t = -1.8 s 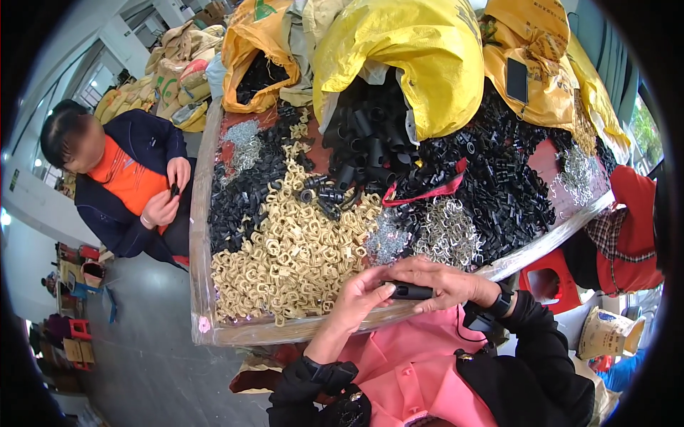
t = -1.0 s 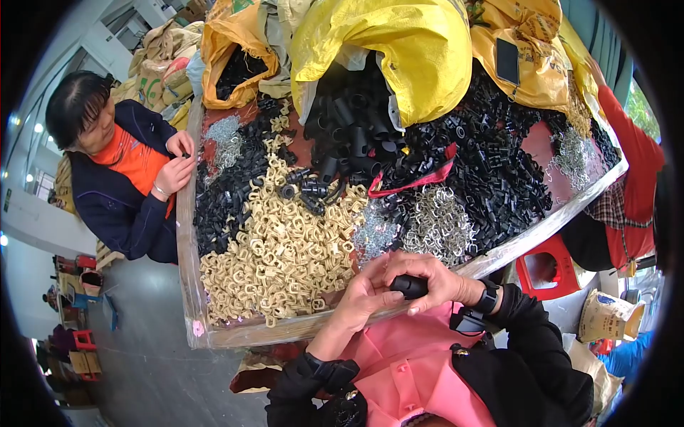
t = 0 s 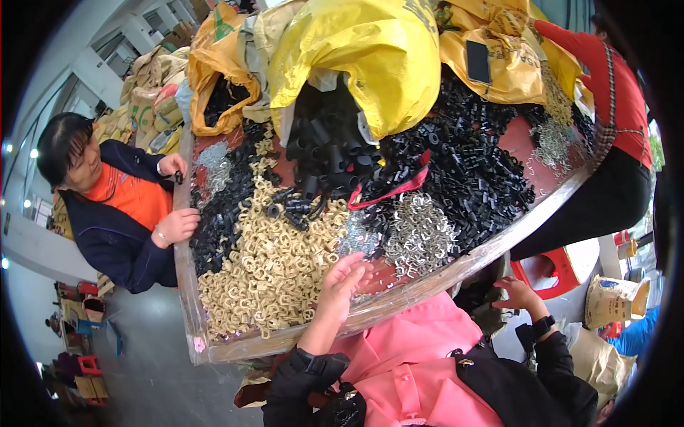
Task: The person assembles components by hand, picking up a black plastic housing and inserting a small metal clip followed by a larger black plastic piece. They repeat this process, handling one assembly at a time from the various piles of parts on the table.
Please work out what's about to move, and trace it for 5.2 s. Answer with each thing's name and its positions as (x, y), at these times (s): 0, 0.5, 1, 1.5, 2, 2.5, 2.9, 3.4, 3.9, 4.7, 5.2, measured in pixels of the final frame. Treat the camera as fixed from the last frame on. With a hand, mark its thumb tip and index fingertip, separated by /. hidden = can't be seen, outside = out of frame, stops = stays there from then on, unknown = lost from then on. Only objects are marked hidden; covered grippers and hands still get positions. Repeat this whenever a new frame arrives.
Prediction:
small black plastic housing: hidden (295, 206) (323, 272) (346, 278) (349, 273) (365, 280) (361, 284) (365, 284) (367, 280) (383, 267) (374, 266)
small metal clip: hidden hidden hidden hidden hidden hidden hidden hidden (426, 233) (406, 260) (385, 264)
left hand: (358, 266)/(360, 253) (297, 225)/(294, 215) (315, 275)/(317, 265) (329, 278)/(333, 276) (335, 277)/(344, 272) (355, 287)/(365, 276) (359, 293)/(368, 280) (357, 290)/(368, 284) (358, 287)/(369, 279) (374, 275)/(384, 263) (366, 276)/(376, 263)
right hand: (495, 300)/(497, 283) (446, 271)/(439, 257) (378, 265)/(377, 262) (377, 266)/(378, 262) (376, 264)/(378, 261) (375, 292)/(375, 286) (372, 296)/(372, 291) (398, 274)/(401, 270) (428, 237)/(431, 234) (412, 261)/(408, 257) (391, 280)/(396, 275)

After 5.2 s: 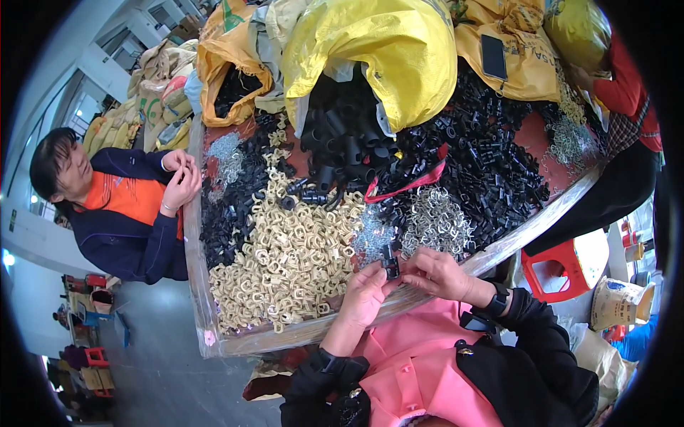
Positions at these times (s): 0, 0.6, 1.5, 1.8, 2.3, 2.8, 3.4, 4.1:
small black plastic housing: (390, 262) (390, 268) (387, 275) (359, 285) (332, 299) (355, 300) (360, 285) (373, 280)
beige plastic clip: hidden hidden hidden hidden (340, 262) (355, 306) (361, 291) (376, 288)
left hand: (382, 272)/(392, 258) (380, 280)/(391, 265) (383, 288)/(390, 275) (353, 296)/(361, 286) (328, 309)/(334, 300) (344, 307)/(356, 297) (357, 293)/(364, 284) (371, 291)/(375, 279)
right hand: (407, 276)/(412, 271) (413, 265)/(414, 267) (402, 292)/(403, 285) (372, 275)/(376, 272) (344, 261)/(343, 255) (362, 304)/(358, 301) (449, 234)/(451, 224) (471, 209)/(470, 210)

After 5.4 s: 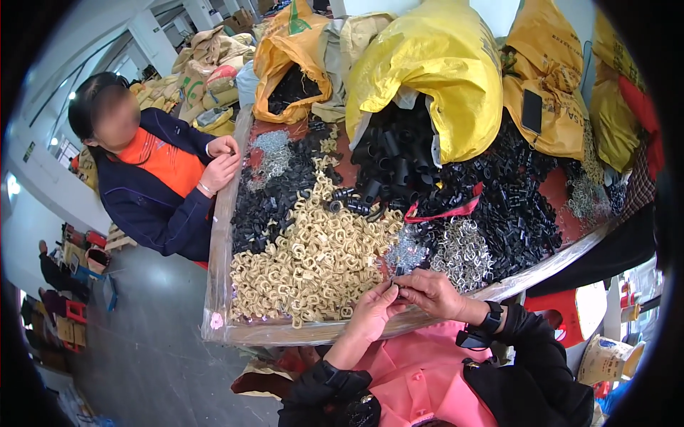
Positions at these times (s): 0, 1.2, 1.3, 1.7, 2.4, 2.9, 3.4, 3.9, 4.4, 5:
small black plastic housing: (397, 279) (361, 293) (366, 298) (384, 303) (389, 302) hidden hidden hidden hidden hidden
black plastic tube sleeve: hidden (388, 272) (392, 287) (403, 303) (408, 299) (411, 305) (420, 301) (424, 298) (430, 296) (420, 321)
left hand: (393, 288)/(401, 283) (348, 299)/(352, 286) (360, 304)/(365, 290) (385, 306)/(386, 293) (398, 303)/(398, 291) (398, 294)/(396, 276) (417, 311)/(411, 275) (420, 306)/(415, 275) (424, 302)/(419, 272) (410, 286)/(405, 256)
right hand: (403, 294)/(399, 280) (387, 276)/(375, 261) (393, 296)/(379, 281) (399, 299)/(393, 288) (408, 275)/(403, 282) (413, 331)/(389, 284) (418, 330)/(402, 284) (423, 321)/(408, 280) (427, 314)/(417, 283) (414, 341)/(406, 320)

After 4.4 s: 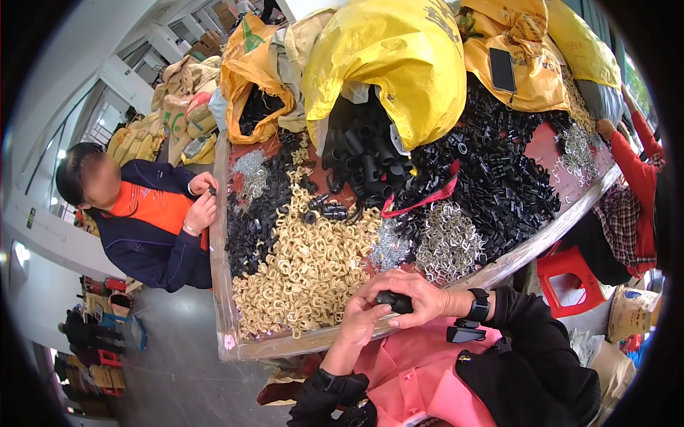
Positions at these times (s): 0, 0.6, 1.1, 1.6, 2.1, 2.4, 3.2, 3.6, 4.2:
black plastic tube sleeve: (395, 302) (388, 328) (394, 328) (400, 323) (400, 306) (393, 296) (383, 303) (388, 308) (398, 312)
left hand: (390, 309)/(386, 276) (366, 298)/(369, 262) unknown
right hand: (390, 323)/(375, 293) (384, 348)/(373, 328) (390, 349)/(380, 326) (397, 347)/(382, 323) (396, 330)/(383, 303) (390, 317)/(382, 278) (406, 315)/(394, 295) (421, 315)/(412, 304) (438, 337)/(430, 331)

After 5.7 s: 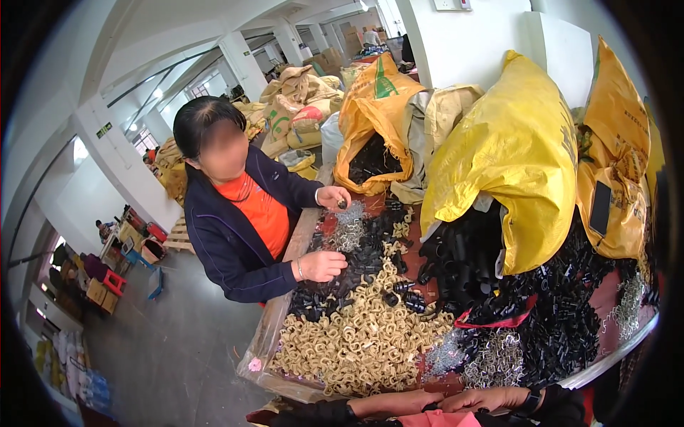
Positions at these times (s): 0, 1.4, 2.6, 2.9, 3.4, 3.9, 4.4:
black plastic tube sleeve: hidden hidden (426, 397) hidden hidden hidden (399, 398)
left hand: (439, 413)/(437, 409) (436, 408)/(441, 408) (432, 401)/(428, 399) (428, 407)/(431, 408) (425, 407)/(437, 402) (435, 401)/(445, 394) (402, 401)/(411, 393)

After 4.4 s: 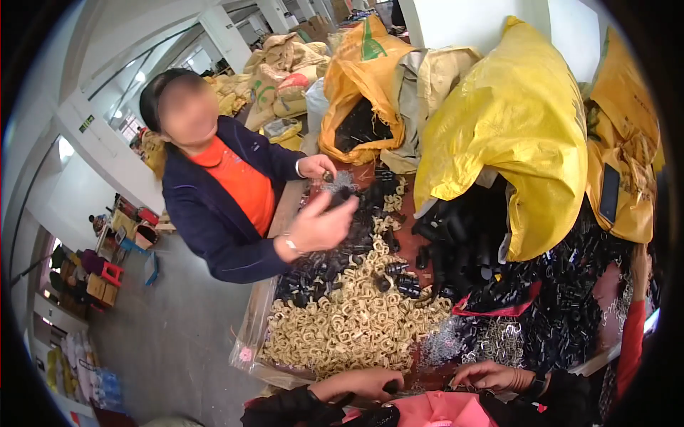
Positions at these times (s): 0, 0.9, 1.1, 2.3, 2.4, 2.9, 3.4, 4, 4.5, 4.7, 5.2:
small black plastic housing: hidden (459, 360) (459, 363) (451, 359) (447, 353) (415, 342) (391, 381) (383, 388) (383, 389) (396, 397) (402, 398)
beige plastic clip: hidden (466, 357) (465, 361) (459, 361) (455, 355) (419, 344) (395, 386) (387, 395) (388, 396) (400, 404) (404, 406)
black plastic tube sleeve: (391, 386) (404, 364) (406, 368) (430, 358) (428, 361) (415, 373) (415, 373) (415, 373) (415, 373) (415, 373) hidden
left hand: (394, 399)/(403, 388) (414, 365)/(429, 336) (408, 378)/(427, 344) (461, 367)/(462, 344) (457, 360)/(459, 343) (414, 346)/(418, 339) (392, 386)/(399, 374) (387, 399)/(389, 382) (387, 399)/(389, 381) (398, 407)/(402, 389) (399, 406)/(409, 387)
right hand: (475, 382)/(459, 383) (493, 349)/(472, 346) (492, 354)/(470, 352) (491, 366)/(468, 357) (489, 372)/(468, 361) (444, 398)/(439, 387) (420, 410)/(419, 401) (427, 401)/(427, 397) (433, 400)/(433, 397) (433, 406)/(429, 403) (408, 411)/(408, 401)

